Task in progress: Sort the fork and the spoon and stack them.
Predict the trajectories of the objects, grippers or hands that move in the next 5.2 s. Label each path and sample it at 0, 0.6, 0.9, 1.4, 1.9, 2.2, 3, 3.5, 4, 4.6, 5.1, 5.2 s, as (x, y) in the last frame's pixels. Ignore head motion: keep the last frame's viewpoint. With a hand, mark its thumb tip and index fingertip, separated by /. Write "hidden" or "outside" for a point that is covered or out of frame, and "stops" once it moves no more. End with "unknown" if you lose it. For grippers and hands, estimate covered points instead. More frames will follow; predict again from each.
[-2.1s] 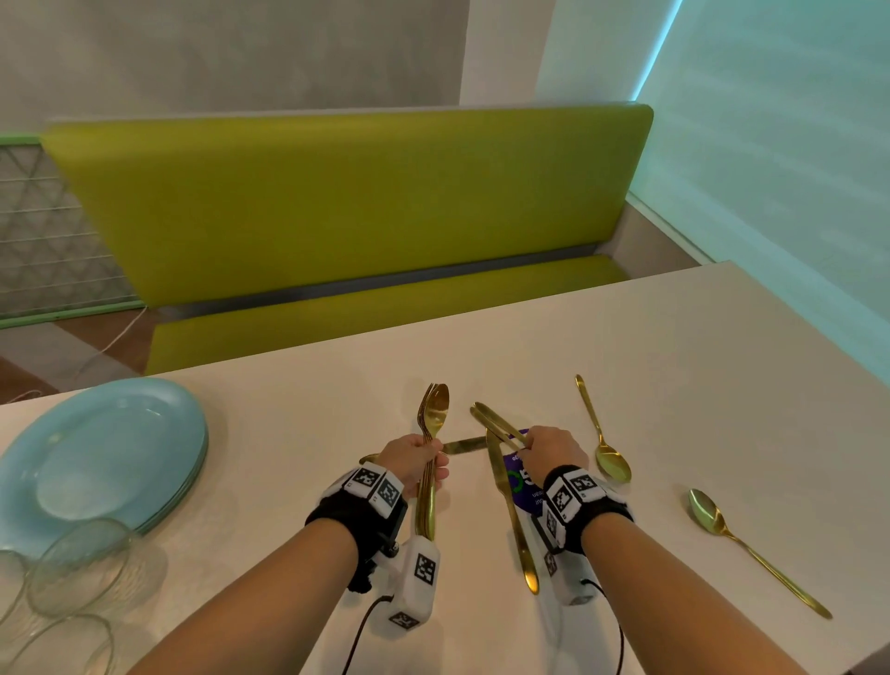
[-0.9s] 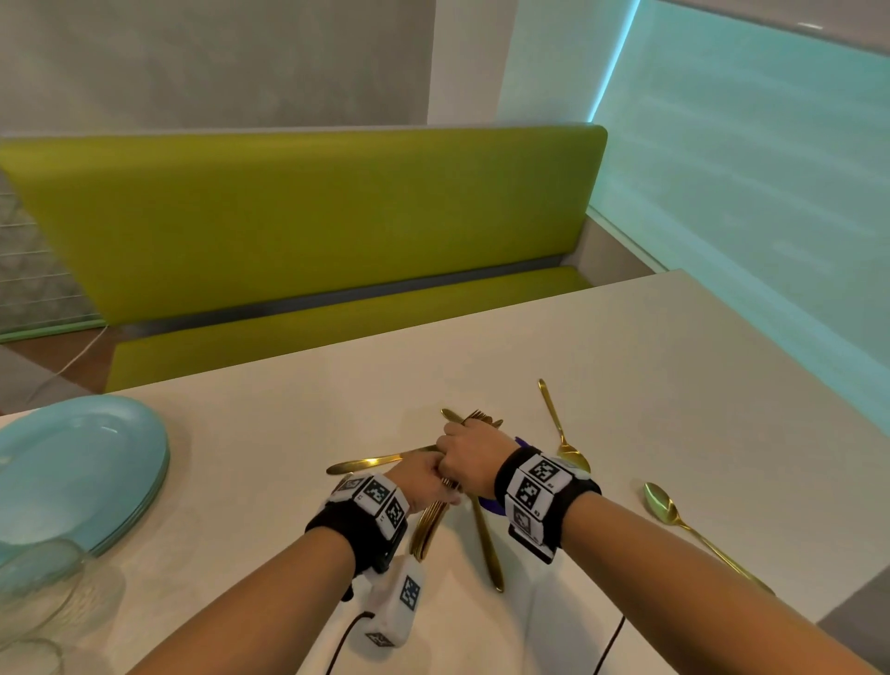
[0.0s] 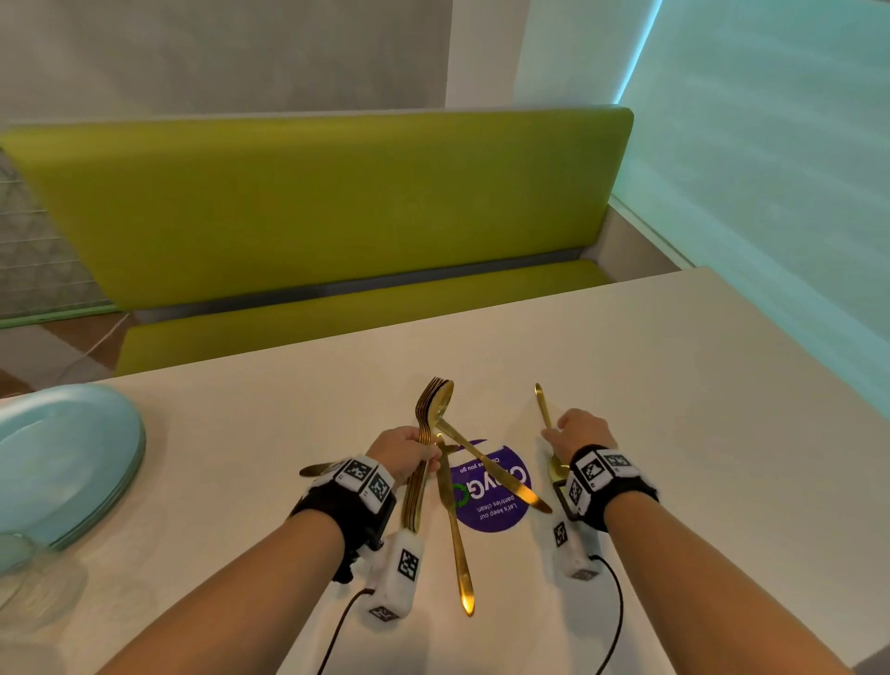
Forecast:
bunch of gold forks and spoons: (423, 452) (431, 436) (438, 405) (484, 491) (516, 511) (550, 503) (566, 520) (430, 652) outside outside outside outside
gold spoon: (549, 425) (525, 416) (501, 432) (525, 414) (549, 431) hidden hidden hidden hidden hidden hidden hidden
gold spoon: hidden hidden hidden hidden hidden hidden (661, 537) outside hidden hidden hidden hidden
left hand: (435, 452)/(439, 446) (441, 436)/(444, 433) (446, 414)/(446, 402) (498, 492)/(497, 469) (527, 504)/(523, 491) (548, 507)/(546, 496) (561, 520)/(562, 505) (459, 611)/(468, 585) outside outside outside outside
right hand: (543, 429)/(558, 432) (539, 421)/(540, 423) (505, 420)/(496, 411) (496, 479)/(480, 451) (557, 543)/(547, 514) (594, 486)/(587, 472) (619, 503)/(623, 512) (469, 574)/(465, 592) outside outside outside outside

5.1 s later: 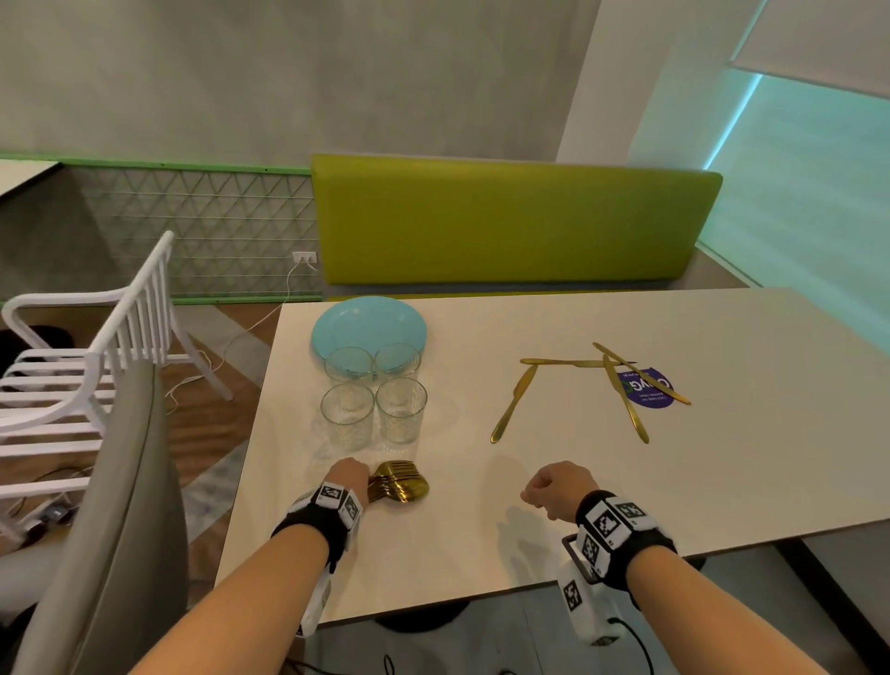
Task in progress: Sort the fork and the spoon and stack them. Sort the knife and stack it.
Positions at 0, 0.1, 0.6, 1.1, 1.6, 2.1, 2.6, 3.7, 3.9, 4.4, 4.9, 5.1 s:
bunch of gold forks and spoons: (384, 484) (384, 485) (421, 460) stops
gold knife: (626, 399) (626, 399) (626, 399) (626, 399) (615, 394) (606, 391) (568, 352) (526, 335) (523, 335) (519, 403) (502, 366) (483, 362)
gold knife: (641, 373) (641, 373) (641, 373) (641, 373) (641, 373) (641, 373) (641, 373) (613, 347) (592, 352) (531, 388) (514, 357) (493, 356)
left hand: (365, 485)/(363, 476) (365, 486)/(363, 474) (422, 458)/(422, 442) (547, 386)/(541, 382) (575, 363)/(571, 363) (604, 361)/(598, 373) (571, 355)/(581, 362) (535, 344)/(536, 340) (524, 343)/(529, 341) (521, 388)/(536, 387) (492, 389)/(503, 390) (480, 378)/(485, 381)
right hand: (521, 490)/(530, 497) (523, 493)/(531, 500) (539, 481)/(546, 483) (628, 417)/(631, 423) (622, 402)/(631, 411) (611, 383)/(614, 393) (596, 364)/(589, 368) (619, 341)/(614, 346) (593, 341)/(584, 346) (530, 374)/(525, 375) (515, 385)/(503, 378) (519, 397)/(523, 392)

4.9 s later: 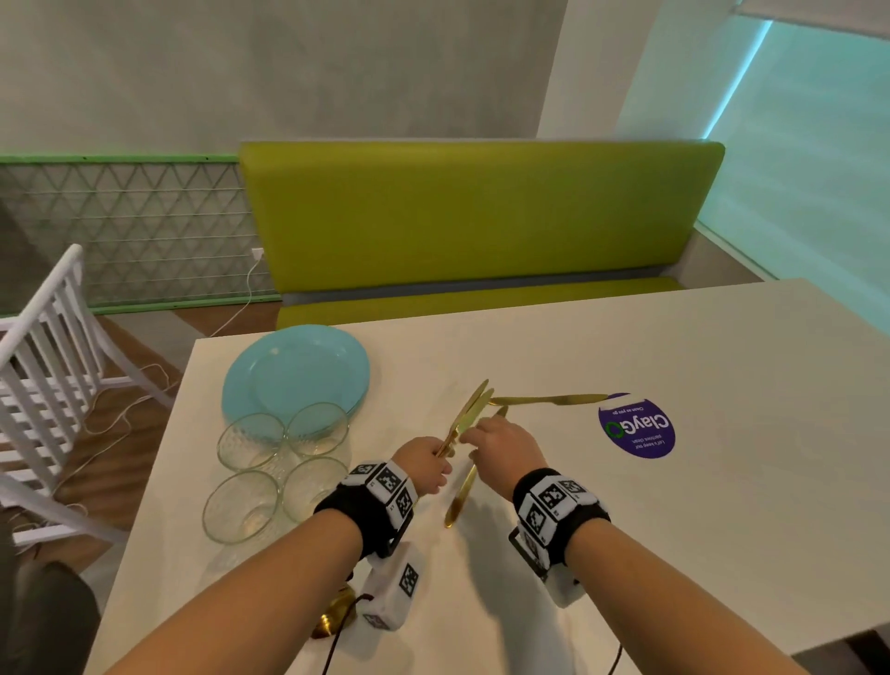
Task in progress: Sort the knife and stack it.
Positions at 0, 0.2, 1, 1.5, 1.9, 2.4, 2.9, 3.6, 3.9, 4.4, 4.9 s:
gold knife: (459, 422) (434, 416) (435, 415) (439, 417) (442, 417) (434, 392) (439, 385) (450, 421) (490, 441) (605, 507) (578, 585)
gold knife: (470, 418) (444, 416) hidden hidden hidden hidden hidden hidden hidden hidden hidden
gold knife: (553, 399) (553, 399) (553, 399) (553, 399) (553, 399) (553, 399) (551, 400) (548, 419) (526, 448) (614, 508) hidden
gold knife: (466, 484) (466, 484) (506, 462) (463, 433) (451, 429) hidden hidden hidden hidden hidden hidden
left hand: (442, 462)/(457, 461) (427, 448)/(436, 446) (435, 432)/(445, 437) (446, 428)/(453, 442) (453, 430)/(461, 439) (436, 408)/(445, 408) (445, 396)/(450, 402) (459, 431)/(464, 435) (501, 445)/(508, 454) (618, 512)/(624, 533) (582, 587)/(584, 606)
right hand: (474, 453)/(459, 441) (481, 461)/(488, 450) (506, 488)/(514, 494) (459, 436)/(457, 444) (450, 430)/(448, 442) (510, 395)/(510, 401) (535, 389)/(539, 387) (549, 434)/(547, 443) (530, 473)/(527, 481) (616, 531)/(617, 550) (590, 605)/(589, 621)

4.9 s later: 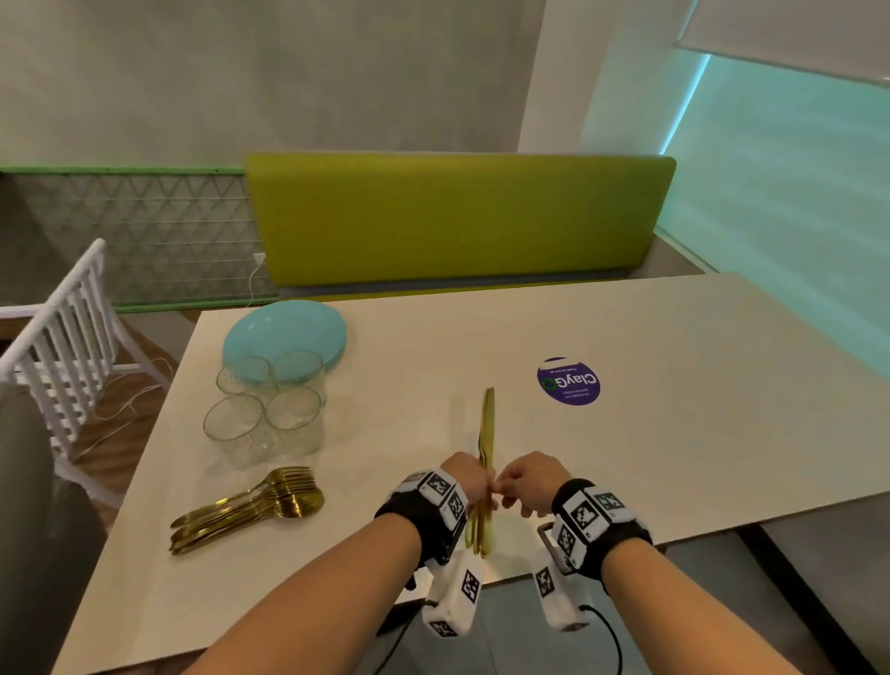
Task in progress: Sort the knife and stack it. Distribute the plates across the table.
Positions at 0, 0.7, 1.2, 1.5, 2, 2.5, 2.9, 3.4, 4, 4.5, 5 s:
gold knife: (485, 466) (274, 539) (267, 542) (270, 537) (253, 541) stops
light blue plate: (285, 340) (285, 340) (285, 340) (285, 340) (285, 340) (285, 340) (287, 342) (285, 325) (306, 256) (417, 344) (548, 388)
light blue plate: hidden hidden hidden hidden hidden hidden hidden hidden (305, 328) (369, 374) (385, 350)
left hand: (494, 476)/(494, 489) (236, 545)/(261, 531) (221, 549)/(239, 541) (229, 543)/(273, 516) (274, 450)/(285, 441) (251, 288)/(256, 286) (239, 346)/(224, 331) (236, 344)/(225, 331) (238, 261)/(247, 268) (313, 314)/(333, 334) (329, 330)/(335, 341)
right hand: (495, 483)/(496, 498) (382, 510)/(394, 515) (374, 524)/(389, 529) (375, 515)/(385, 522) (370, 464)/(380, 472) (358, 350)/(366, 358) (338, 343)/(359, 337) (329, 334)/(344, 320) (372, 279)/(379, 263) (487, 377)/(477, 372) (594, 437)/(598, 423)

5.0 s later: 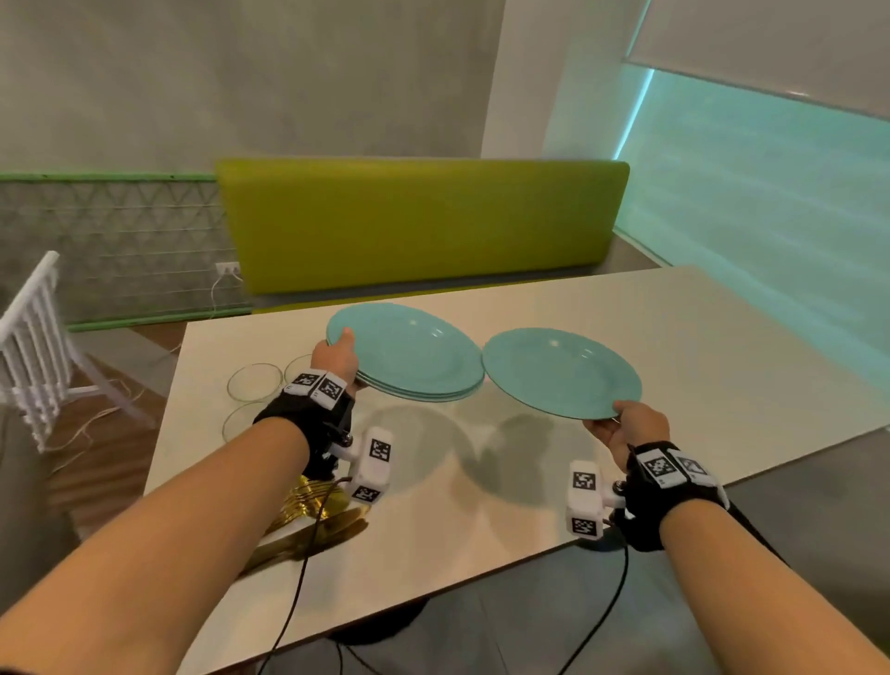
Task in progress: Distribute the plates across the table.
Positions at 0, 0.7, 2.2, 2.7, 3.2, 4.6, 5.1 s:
light blue plate: (560, 373) (519, 450) (499, 468) stops
light blue plate: (405, 347) (378, 356) (549, 344) (609, 346) (665, 380) (670, 419) (684, 413)
light blue plate: hidden hidden (540, 406) (574, 387) (538, 330) (552, 332) (591, 346)
light blue plate: hidden hidden (540, 411) (574, 396) (534, 374) (547, 376) (581, 394)
left hand: (352, 329)/(353, 341) (316, 341)/(317, 355) (497, 313)/(496, 322) (544, 311)/(538, 324) (495, 305)/(481, 317) (511, 311)/(501, 323) (542, 311)/(535, 326)
right hand: (610, 412)/(609, 401) (548, 468)/(554, 479) (616, 377)/(614, 376) (679, 365)/(672, 363) (721, 408)/(715, 409) (700, 440)/(724, 460) (647, 359)/(643, 370)

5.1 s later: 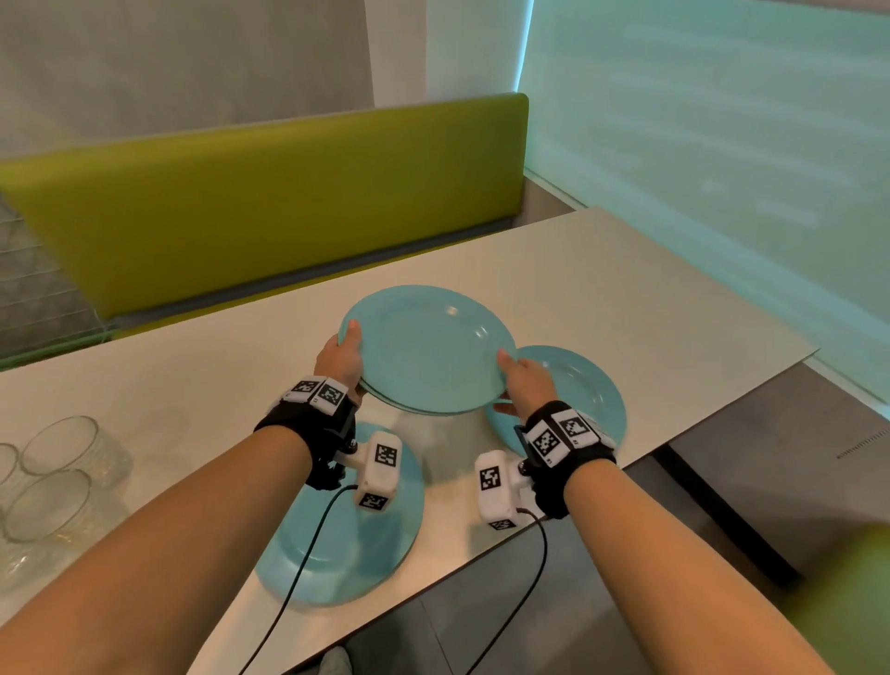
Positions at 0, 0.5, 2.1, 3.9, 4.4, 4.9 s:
light blue plate: (427, 348) (430, 348) (371, 325) (445, 297) (440, 290) (439, 289)
light blue plate: (420, 411) (341, 348) (256, 345) (266, 346) stops
left hand: (352, 318)/(362, 332) (292, 343)/(314, 348) (239, 365)/(237, 377) (256, 348)/(226, 361) (256, 354)/(223, 368) (261, 361)/(230, 372)
right hand: (495, 353)/(497, 365) (482, 347)/(484, 344) (408, 326)/(415, 328) (452, 313)/(460, 322) (447, 311)/(460, 321) (451, 318)/(462, 336)

